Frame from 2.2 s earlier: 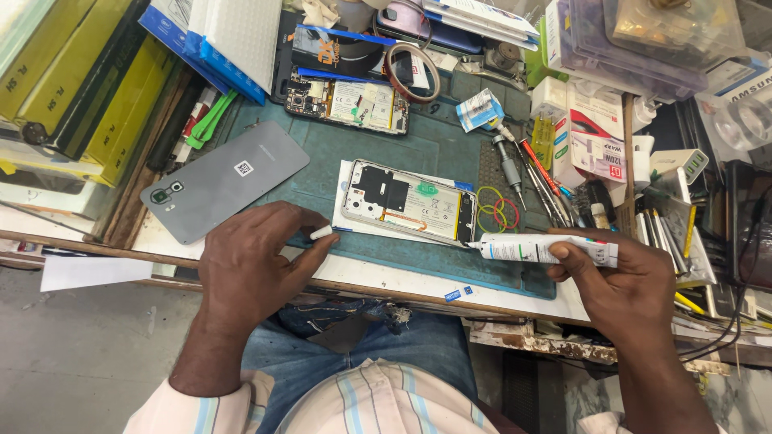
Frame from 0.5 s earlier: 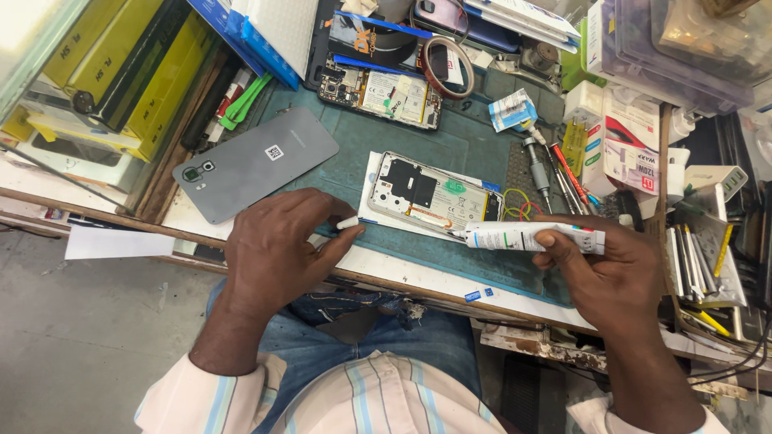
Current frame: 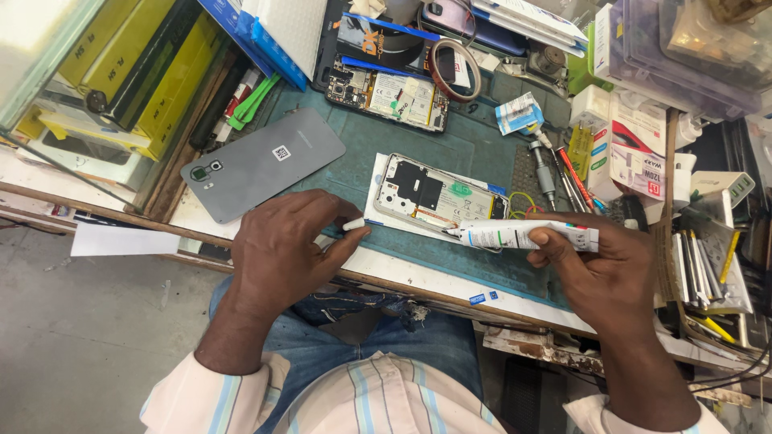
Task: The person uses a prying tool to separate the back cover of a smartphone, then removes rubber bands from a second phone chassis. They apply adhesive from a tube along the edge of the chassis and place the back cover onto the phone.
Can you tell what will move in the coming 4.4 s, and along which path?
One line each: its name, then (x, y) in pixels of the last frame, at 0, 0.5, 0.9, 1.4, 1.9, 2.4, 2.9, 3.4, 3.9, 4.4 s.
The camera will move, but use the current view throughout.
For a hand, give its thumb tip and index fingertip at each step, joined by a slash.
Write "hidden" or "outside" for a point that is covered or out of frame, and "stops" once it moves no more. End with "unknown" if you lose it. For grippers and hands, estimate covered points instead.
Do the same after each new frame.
white T-7000 adhesive tube: (526, 235) (511, 228) (498, 220) (482, 213) (466, 204) (459, 195) (477, 183) (430, 252) (395, 314) (396, 318)
small white tube cap: (353, 224) (354, 225) (354, 226) (353, 225) (353, 225) (354, 224) (353, 224) (301, 254) (285, 318) (293, 323)
left hand: (364, 232)/(348, 220) (364, 232)/(348, 222) (365, 232)/(348, 222) (363, 231)/(349, 221) (363, 230)/(348, 221) (365, 230)/(350, 221) (365, 231)/(350, 218) (307, 261)/(303, 245) (293, 327)/(292, 302) (307, 332)/(306, 306)
right hand: (540, 234)/(538, 218) (523, 225)/(521, 210) (511, 218)/(508, 204) (495, 209)/(492, 197) (478, 200)/(476, 184) (469, 192)/(466, 177) (488, 177)/(485, 168) (458, 277)/(458, 246) (418, 321)/(401, 300) (420, 325)/(405, 304)

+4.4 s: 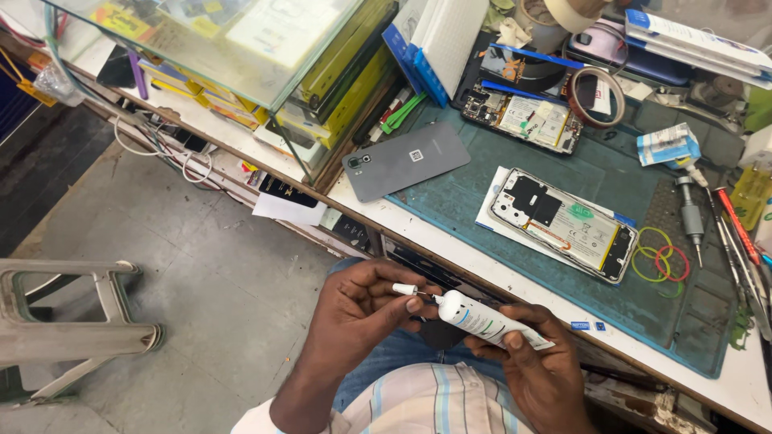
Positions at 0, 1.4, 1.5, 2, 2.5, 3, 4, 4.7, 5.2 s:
white T-7000 adhesive tube: (492, 323) (491, 322) (491, 324) (494, 328) (491, 332) (481, 330) (568, 327) (750, 159) (735, 177)
small white tube cap: (404, 289) (408, 292) (407, 293) (402, 299) (404, 303) hidden hidden (735, 121) (725, 123)
gold phone back cover with gray inner side: (407, 160) (407, 160) (407, 160) (407, 160) (407, 160) (407, 160) (407, 160) (429, 150) (433, 147)
left hand: (413, 300)/(417, 279) (415, 304)/(418, 284) (415, 305)/(418, 285) (411, 311)/(418, 294) (413, 315)/(422, 305) (445, 289)/(428, 298) (516, 287)/(502, 286) (430, 185)/(423, 127) (428, 174)/(423, 132)
right hand: (516, 335)/(504, 313) (515, 335)/(504, 313) (515, 334)/(503, 313) (516, 340)/(505, 319) (509, 353)/(508, 331) (508, 351)/(505, 335) (601, 348)/(588, 315) (741, 185)/(766, 147) (693, 202)/(716, 164)

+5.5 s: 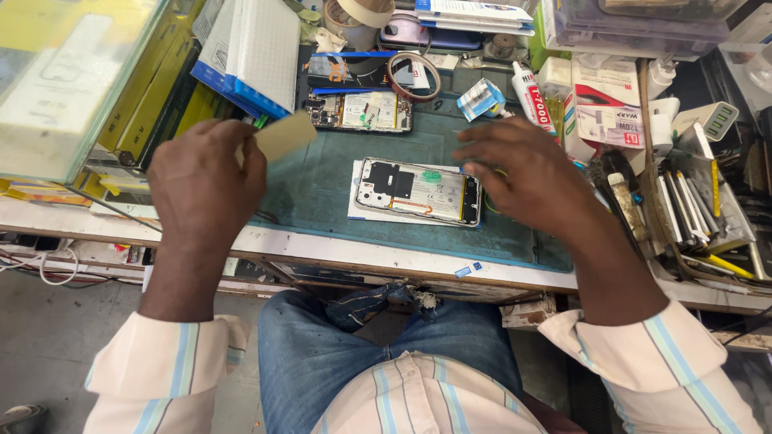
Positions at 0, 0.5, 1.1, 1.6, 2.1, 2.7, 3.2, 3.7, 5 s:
gold phone back cover with gray inner side: (271, 142) (283, 166) (324, 164) (401, 204) (418, 172) (407, 195) (408, 196) (410, 198) (427, 194)
open phone chassis with white battery: (419, 192) (419, 192) (419, 192) (419, 192) (419, 192) hidden hidden (411, 222) (429, 221)
left hand: (252, 137)/(250, 134) (262, 164)/(264, 156) (304, 153)/(309, 143) (414, 153)/(435, 102) (329, 147)/(339, 130) (354, 191)/(359, 155) (357, 200)/(364, 166) (363, 211)/(361, 177) (412, 215)/(422, 165)
right hand: (466, 171)/(456, 154) (451, 200)/(432, 187) (459, 190)/(436, 172) (434, 235)/(423, 153) (439, 217)/(426, 167) (432, 234)/(413, 189) (433, 236)/(413, 193) (445, 226)/(432, 191) (456, 233)/(445, 184)

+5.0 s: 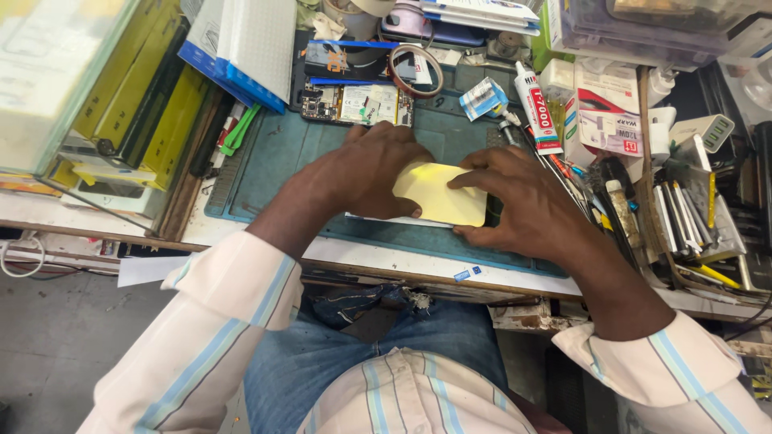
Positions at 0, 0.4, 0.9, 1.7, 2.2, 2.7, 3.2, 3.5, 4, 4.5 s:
gold phone back cover with gray inner side: (432, 193) (436, 167) (428, 200) (405, 219) (395, 242) (397, 253) (396, 247) (416, 236) (443, 222) (437, 224)
open phone chassis with white battery: (432, 221) (435, 172) (429, 192) (404, 221) (395, 243) (399, 254) (402, 247) (417, 237) (442, 221) (442, 209)
left hand: (416, 213)/(426, 162) (434, 175)/(418, 143) (427, 206)/(402, 181) (417, 216)/(392, 198) (412, 234)/(408, 230) (421, 240)/(411, 226) (418, 236)/(415, 227) (427, 233)/(417, 213) (429, 229)/(418, 188) (381, 210)/(383, 202)
right hand: (460, 234)/(451, 184) (466, 216)/(481, 126) (481, 203)/(473, 177) (465, 256)/(469, 179) (470, 246)/(453, 228) (451, 268)/(429, 253) (434, 268)/(411, 249) (527, 221)/(507, 169) (505, 213)/(489, 196) (518, 239)/(502, 214)

